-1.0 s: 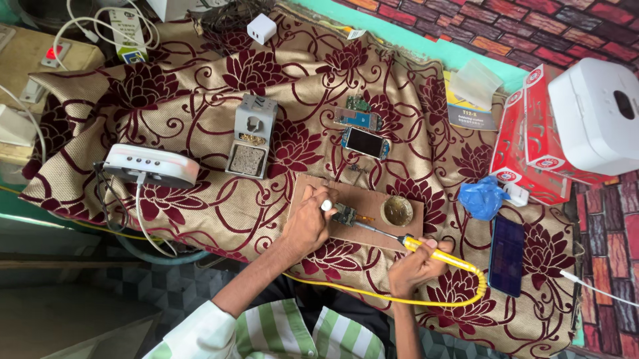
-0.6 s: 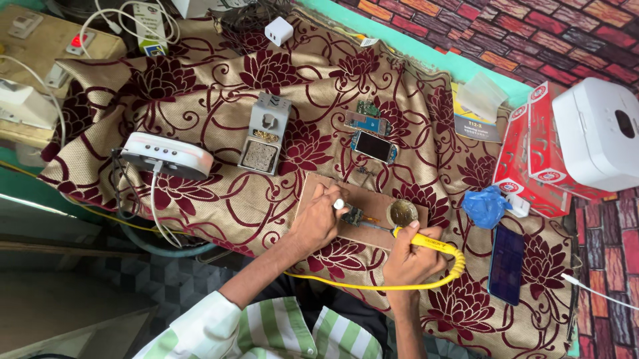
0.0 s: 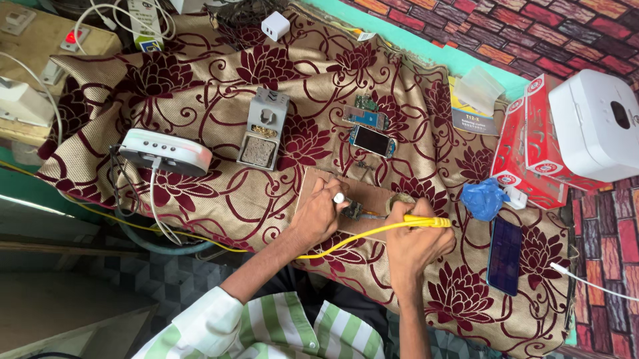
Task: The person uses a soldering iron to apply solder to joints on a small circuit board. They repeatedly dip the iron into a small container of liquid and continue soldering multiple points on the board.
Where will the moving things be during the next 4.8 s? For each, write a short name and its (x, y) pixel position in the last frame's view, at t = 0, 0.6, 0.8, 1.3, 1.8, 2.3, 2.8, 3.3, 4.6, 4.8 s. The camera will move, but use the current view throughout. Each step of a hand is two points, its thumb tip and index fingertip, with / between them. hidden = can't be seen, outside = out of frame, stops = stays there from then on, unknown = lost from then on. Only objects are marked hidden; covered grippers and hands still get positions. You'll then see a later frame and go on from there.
yellow soldering iron: (411, 220) (452, 252) (451, 249) (438, 249) (425, 264) (420, 256) (421, 244) (410, 219) (432, 246) (430, 246)
left hand: (343, 202)/(338, 198) (342, 198)/(337, 200) (342, 199)/(336, 199) (342, 202)/(337, 196) (339, 198)/(336, 196) (337, 200)/(334, 197) (346, 203)/(339, 190) (347, 201)/(345, 175) stops
right hand: (404, 202)/(411, 222) (467, 244)/(459, 260) (461, 238)/(454, 256) (444, 237)/(438, 256) (447, 259)/(431, 268) (438, 250)/(424, 259) (430, 236)/(422, 251) (412, 203)/(414, 226) (445, 244)/(442, 244) (448, 245)/(437, 244)

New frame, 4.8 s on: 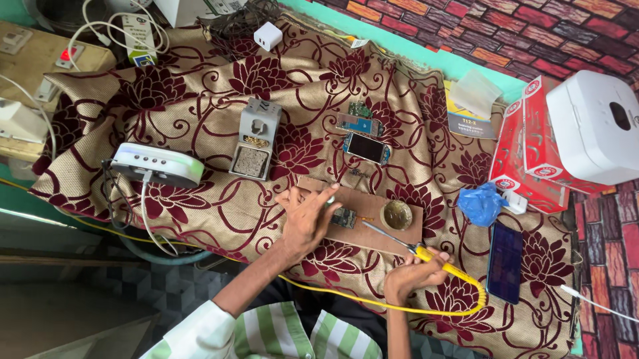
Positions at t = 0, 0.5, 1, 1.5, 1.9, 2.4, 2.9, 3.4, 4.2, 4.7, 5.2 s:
yellow soldering iron: (426, 256) (421, 252) (421, 254) (412, 244) (402, 233) (407, 229) (418, 254) (424, 256) (420, 250) (421, 253) (415, 247)
right hand: (445, 254)/(434, 253) (437, 249)/(426, 249) (435, 252)/(424, 253) (417, 235)/(412, 248) (396, 224)/(402, 230) (395, 222)/(402, 223) (425, 244)/(422, 251) (443, 254)/(436, 253) (436, 248)/(438, 241) (436, 247)/(429, 247) (428, 237)/(421, 246)

